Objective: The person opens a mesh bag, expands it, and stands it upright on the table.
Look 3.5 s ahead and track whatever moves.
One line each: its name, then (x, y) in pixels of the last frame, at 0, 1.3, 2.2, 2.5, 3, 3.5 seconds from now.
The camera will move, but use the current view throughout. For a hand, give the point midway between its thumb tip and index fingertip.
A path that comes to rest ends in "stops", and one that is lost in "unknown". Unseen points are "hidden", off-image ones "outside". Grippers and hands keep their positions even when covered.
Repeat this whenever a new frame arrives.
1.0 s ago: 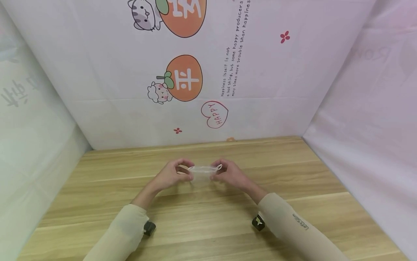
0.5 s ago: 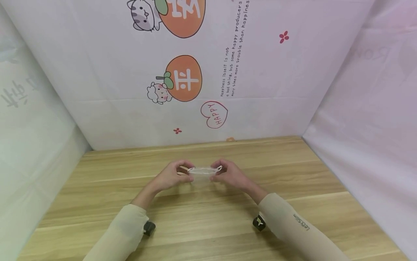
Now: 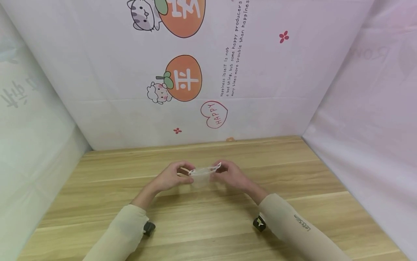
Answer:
small translucent white mesh drawstring bag: (204, 176) (203, 150) (203, 151) (204, 155) (203, 164) (203, 168)
left hand: (198, 175) (202, 162) (200, 165) (194, 161) (197, 157) (197, 161)
right hand: (215, 174) (218, 148) (217, 149) (216, 151) (214, 159) (215, 167)

